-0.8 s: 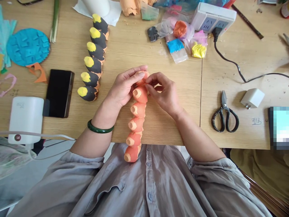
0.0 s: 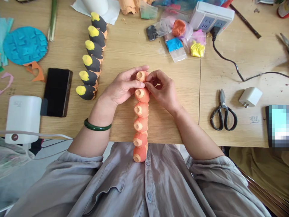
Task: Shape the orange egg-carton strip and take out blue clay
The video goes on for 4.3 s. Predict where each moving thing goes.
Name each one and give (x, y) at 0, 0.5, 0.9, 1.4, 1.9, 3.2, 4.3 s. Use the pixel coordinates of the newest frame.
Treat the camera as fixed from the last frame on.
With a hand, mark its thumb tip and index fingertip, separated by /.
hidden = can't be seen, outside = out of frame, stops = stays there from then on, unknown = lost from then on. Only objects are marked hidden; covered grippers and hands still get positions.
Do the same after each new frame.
orange egg-carton strip: (141, 117) (140, 116) (141, 117) (141, 120) (141, 119) (139, 120) (135, 117)
left hand: (148, 85)/(148, 68) (147, 80)/(145, 64) (148, 81)/(147, 65) (146, 71)/(148, 63) (146, 73)/(147, 64) (143, 71)/(146, 66) (143, 69)/(146, 67)
right hand: (142, 81)/(148, 83) (144, 67)/(152, 80) (138, 72)/(148, 84) (143, 66)/(150, 82) (144, 72)/(152, 84) (145, 71)/(150, 81) (145, 74)/(148, 83)

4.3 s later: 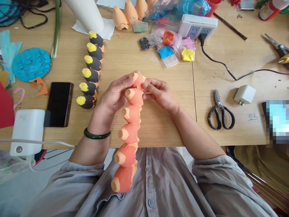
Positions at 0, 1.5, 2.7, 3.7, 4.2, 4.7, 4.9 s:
orange egg-carton strip: (132, 122) (139, 124) (138, 119) (134, 125) (136, 127) (133, 127) (133, 127)
left hand: (137, 76)/(140, 75) (137, 77)/(141, 73) (132, 73)/(135, 70) (135, 76)/(140, 74) (140, 79)/(141, 75) stops
right hand: (138, 81)/(143, 89) (142, 79)/(148, 94) (147, 88)/(139, 79) (141, 84)/(145, 90) (139, 86)/(146, 91) (140, 94)/(145, 92) (143, 88)/(145, 91)

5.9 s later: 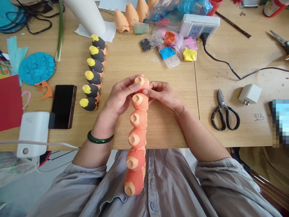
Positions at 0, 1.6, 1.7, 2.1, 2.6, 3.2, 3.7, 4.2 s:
orange egg-carton strip: (138, 128) (135, 127) (135, 128) (140, 129) (133, 125) (146, 117) (149, 116) (138, 122)
right hand: (136, 93)/(147, 94) (144, 96)/(148, 94) (145, 91)/(148, 95) (140, 78)/(150, 92) (146, 65)/(148, 89) (147, 89)/(144, 88) (149, 92)/(145, 90) (144, 82)/(142, 82)

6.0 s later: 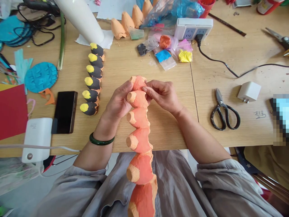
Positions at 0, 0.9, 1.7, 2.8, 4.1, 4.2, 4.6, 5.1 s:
orange egg-carton strip: (139, 130) (141, 127) (147, 124) (149, 126) (152, 118) (152, 119) (150, 120) (147, 121)
left hand: (134, 81)/(144, 81) (133, 80)/(138, 79) (141, 84)/(138, 77) (143, 86)/(142, 81) (139, 90)/(137, 73) (142, 92)/(137, 74) (143, 88)/(138, 79) (140, 90)/(141, 80)
right hand: (137, 87)/(144, 95) (136, 79)/(145, 94) (137, 81)/(145, 94) (145, 69)/(149, 91) (144, 68)/(147, 86) (144, 69)/(148, 87) (142, 70)/(145, 88) (143, 69)/(148, 88)

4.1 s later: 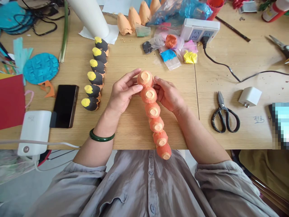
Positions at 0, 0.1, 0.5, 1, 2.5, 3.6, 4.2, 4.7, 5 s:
orange egg-carton strip: (154, 117) (154, 118) (152, 119) (150, 120) (143, 125) (146, 126) (145, 127) stops
left hand: (144, 88)/(142, 70) (146, 90)/(142, 71) (148, 86)/(143, 77) (145, 88)/(145, 78) (141, 78)/(146, 77) (150, 94)/(149, 77) (149, 88)/(150, 79) (149, 84)/(149, 83) (145, 81)/(150, 82)
right hand: (151, 66)/(152, 84) (150, 67)/(153, 85) (148, 68)/(149, 87) (150, 67)/(153, 86) (143, 81)/(146, 90) (147, 76)/(151, 89) (146, 72)/(152, 90) (144, 78)/(154, 93) (145, 77)/(152, 91)

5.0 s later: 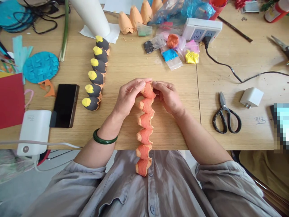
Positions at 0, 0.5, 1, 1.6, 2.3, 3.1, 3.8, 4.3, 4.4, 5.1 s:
left hand: (147, 81)/(152, 82) (149, 84)/(150, 78) (144, 79)/(149, 73) (151, 87)/(152, 79) (144, 80)/(149, 82) (151, 87)/(150, 79) (146, 82)/(149, 78) (148, 82)/(149, 77) (149, 83)/(150, 78) (144, 81)/(147, 77)
right hand: (147, 77)/(153, 91) (144, 79)/(150, 94) (148, 78)/(151, 90) (146, 78)/(154, 93) (143, 80)/(158, 95) (147, 73)/(154, 88) (143, 89)/(149, 90) (140, 85)/(152, 94) (141, 83)/(154, 94) (141, 86)/(148, 91)

